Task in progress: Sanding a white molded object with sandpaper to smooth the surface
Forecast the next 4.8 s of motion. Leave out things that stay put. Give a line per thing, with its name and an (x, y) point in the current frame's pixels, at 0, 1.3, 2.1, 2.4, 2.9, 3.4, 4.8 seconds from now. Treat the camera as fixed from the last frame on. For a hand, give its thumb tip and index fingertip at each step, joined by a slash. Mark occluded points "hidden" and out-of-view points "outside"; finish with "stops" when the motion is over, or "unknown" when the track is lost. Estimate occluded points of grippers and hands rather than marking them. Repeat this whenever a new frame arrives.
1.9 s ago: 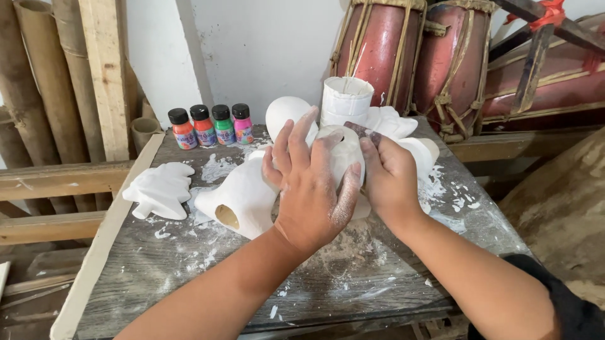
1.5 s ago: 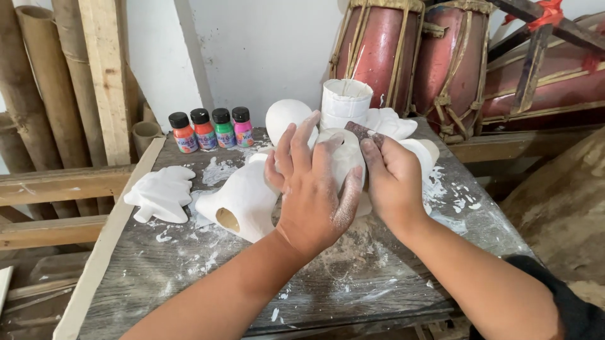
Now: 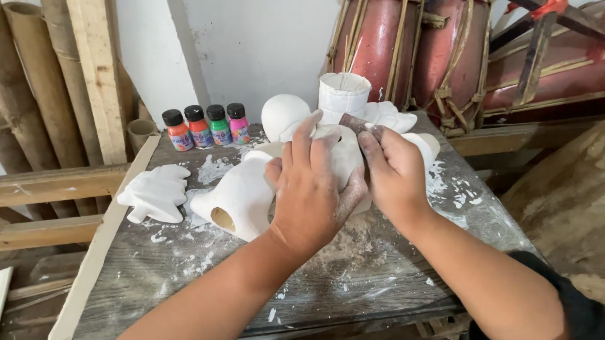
reddish-brown sandpaper piece: (358, 125) (370, 128) (355, 127) (358, 126) (355, 126) (366, 126) (361, 127)
right hand: (366, 134)/(351, 141) (378, 130)/(372, 153) (363, 137)/(350, 130) (364, 135)/(347, 123) (360, 135)/(347, 135) (377, 130)/(394, 162) (366, 136)/(354, 120)

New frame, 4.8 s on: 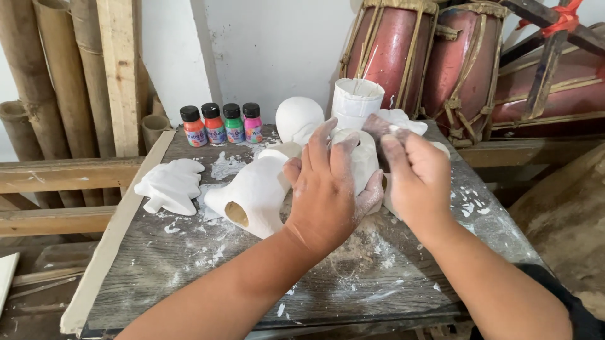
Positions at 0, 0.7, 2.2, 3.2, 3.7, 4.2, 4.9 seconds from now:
left hand: (379, 171)/(345, 145) (377, 172)/(345, 143) (377, 172)/(346, 141) (376, 171)/(344, 141) (378, 171)/(346, 143) (380, 173)/(357, 140) (379, 173)/(354, 139)
right hand: (386, 137)/(373, 123) (390, 136)/(398, 168) (390, 140)/(406, 172) (376, 139)/(364, 149) (393, 137)/(399, 166) (380, 138)/(385, 163) (390, 138)/(378, 136)

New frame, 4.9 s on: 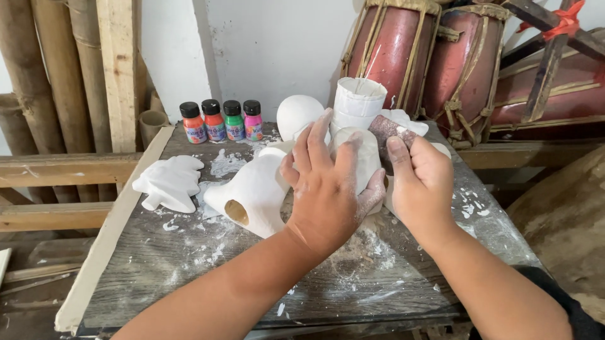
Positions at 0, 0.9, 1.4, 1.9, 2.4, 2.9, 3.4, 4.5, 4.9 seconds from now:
reddish-brown sandpaper piece: (388, 131) (383, 129) (383, 128) (380, 134) (388, 131) (374, 131) (386, 129) (383, 138) (383, 130)
right hand: (393, 140)/(380, 137) (386, 141)/(375, 125) (386, 139)/(377, 127) (378, 140)/(376, 162) (396, 135)/(395, 157) (381, 142)/(371, 151) (392, 138)/(401, 170) (376, 142)/(382, 168) (389, 136)/(380, 147)

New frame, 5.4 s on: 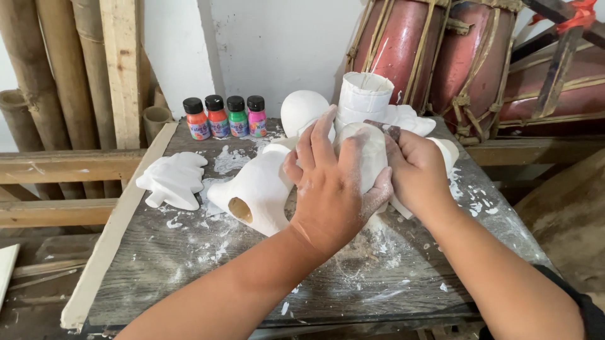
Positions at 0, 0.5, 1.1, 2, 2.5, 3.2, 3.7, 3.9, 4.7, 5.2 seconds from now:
reddish-brown sandpaper piece: (381, 127) (393, 126) (393, 125) (387, 125) (381, 126) (387, 127) (386, 130) (388, 129) (392, 133) (383, 130)
right hand: (382, 135)/(375, 153) (400, 134)/(410, 163) (399, 134)/(394, 153) (392, 133)/(380, 125) (385, 137)/(383, 154) (392, 138)/(388, 164) (389, 143)/(398, 169) (392, 143)/(397, 169) (401, 141)/(411, 173) (388, 139)/(389, 165)

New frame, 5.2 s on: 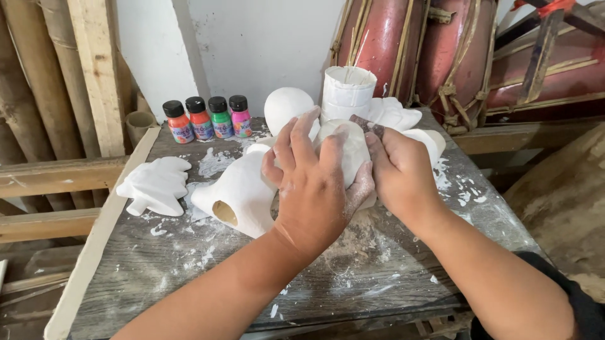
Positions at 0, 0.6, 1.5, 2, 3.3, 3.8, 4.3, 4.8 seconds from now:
left hand: (366, 168)/(339, 138) (366, 171)/(339, 138) (369, 169)/(338, 140) (368, 170)/(340, 136) (370, 167)/(342, 128) (342, 174)/(331, 113) (356, 155)/(327, 116) (358, 175)/(325, 111)
right hand: (370, 134)/(373, 160) (369, 136)/(371, 161) (373, 132)/(380, 161) (370, 134)/(357, 120) (374, 125)/(386, 154) (371, 122)/(377, 152) (367, 121)/(376, 154) (357, 133)/(365, 148)

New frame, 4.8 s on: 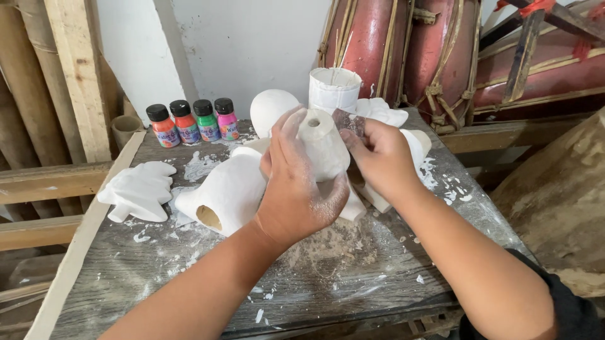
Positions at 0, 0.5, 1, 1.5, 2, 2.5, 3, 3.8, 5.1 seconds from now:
reddish-brown sandpaper piece: (347, 123) (371, 127) (364, 131) (362, 130) (360, 126) (358, 124) (361, 123) (367, 127) (356, 123)
left hand: (341, 176)/(305, 111) (347, 159)/(316, 106) (349, 158)/(333, 125) (349, 159)/(336, 127) (350, 159)/(339, 129) (349, 159)/(336, 129) (346, 161)/(335, 129) (349, 161)/(333, 131) (349, 163)/(330, 133)
right hand: (341, 133)/(350, 148) (369, 140)/(376, 126) (366, 146)/(351, 116) (363, 144)/(349, 118) (361, 139)/(344, 117) (361, 136)/(340, 134) (365, 134)/(344, 118) (374, 134)/(350, 118) (358, 138)/(348, 159)

